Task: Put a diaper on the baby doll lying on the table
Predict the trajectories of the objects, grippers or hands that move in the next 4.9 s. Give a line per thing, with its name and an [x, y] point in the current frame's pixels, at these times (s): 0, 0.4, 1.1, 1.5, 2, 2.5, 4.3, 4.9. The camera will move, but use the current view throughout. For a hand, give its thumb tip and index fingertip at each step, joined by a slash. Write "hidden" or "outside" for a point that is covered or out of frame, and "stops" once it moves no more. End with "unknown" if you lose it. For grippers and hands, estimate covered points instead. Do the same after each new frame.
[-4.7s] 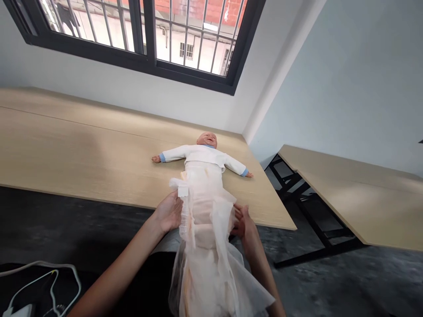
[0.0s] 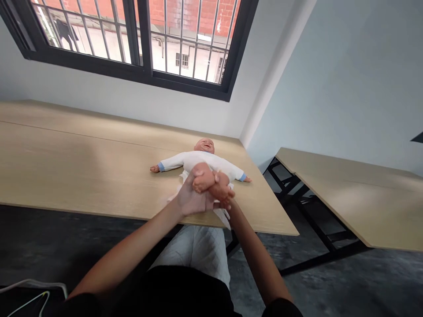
white disposable diaper: hidden [201, 196] [200, 198] [200, 198] [200, 198] [197, 201] [205, 181] [206, 183]
left hand: [206, 173]/[217, 182] [192, 211]/[204, 216] [196, 214]/[216, 215] [172, 213]/[175, 216] [177, 218]/[170, 196] [175, 215]/[171, 195] [175, 228]/[176, 203] [217, 182]/[220, 174]

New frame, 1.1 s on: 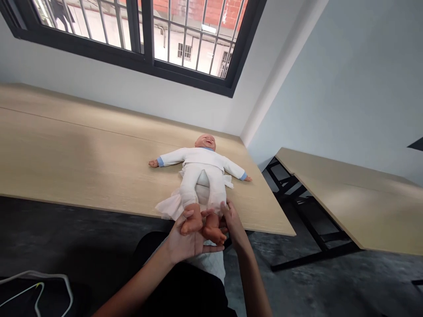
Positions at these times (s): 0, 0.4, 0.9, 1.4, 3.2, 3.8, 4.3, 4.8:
white disposable diaper: [202, 194] [202, 194] [202, 194] [197, 200] [204, 178] stops
left hand: [195, 212]/[216, 213] [170, 210]/[173, 213] [175, 215]/[169, 192] [174, 212]/[169, 190] [173, 225]/[175, 200] [217, 180]/[220, 172] [208, 164]/[205, 157] [226, 189]/[226, 184]
right hand: [220, 201]/[216, 202] [230, 214]/[231, 201] [186, 227]/[188, 204] [195, 230]/[181, 211] [204, 154]/[206, 157] [217, 156]/[213, 160] [232, 182]/[237, 192] [231, 196]/[227, 187]

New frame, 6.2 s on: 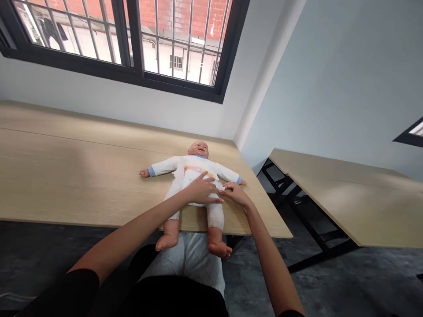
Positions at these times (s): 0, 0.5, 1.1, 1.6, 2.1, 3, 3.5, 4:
left hand: [222, 203]/[219, 197] [221, 193]/[216, 185] [218, 191]/[216, 175] [208, 183]/[210, 169] [194, 176]/[197, 165] [175, 185]/[176, 174] [174, 182]/[173, 173] [166, 169]/[164, 166]
right hand: [218, 191]/[221, 193] [226, 185]/[232, 190] [218, 173]/[219, 178] [200, 173]/[199, 177] [200, 179]/[195, 179] [189, 194]/[193, 173] [193, 191]/[195, 175] [194, 191]/[195, 175]

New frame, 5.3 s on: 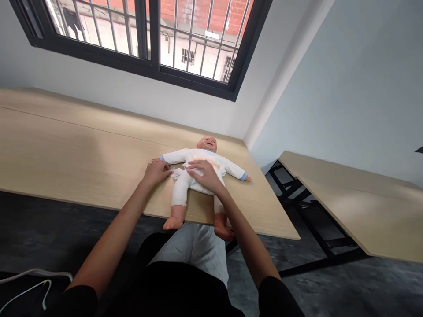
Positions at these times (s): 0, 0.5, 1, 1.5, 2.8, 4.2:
left hand: [174, 173]/[168, 174] [170, 174]/[166, 175] [169, 169]/[168, 172] [174, 162]/[171, 168] [199, 194]/[203, 182] [216, 209]/[217, 208]
right hand: [187, 172]/[185, 172] [182, 173]/[182, 171] [182, 164]/[183, 163] [204, 163]/[203, 157] [218, 173]/[219, 165] [214, 207]/[209, 224]

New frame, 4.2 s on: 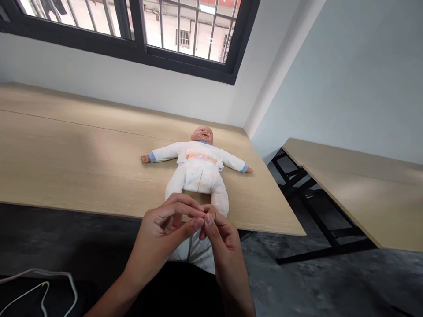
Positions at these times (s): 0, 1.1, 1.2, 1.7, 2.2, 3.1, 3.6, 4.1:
left hand: [204, 221]/[206, 220] [198, 239]/[187, 241] [197, 244]/[188, 241] [194, 247]/[187, 245] [193, 255]/[185, 252] [189, 190]/[190, 185] [190, 151]/[192, 155] [192, 155]/[199, 159]
right hand: [204, 217]/[198, 236] [197, 233]/[216, 290] [197, 238]/[218, 294] [192, 238]/[216, 292] [194, 244]/[216, 303] [213, 194]/[220, 224] [216, 153]/[209, 160] [218, 152]/[208, 155]

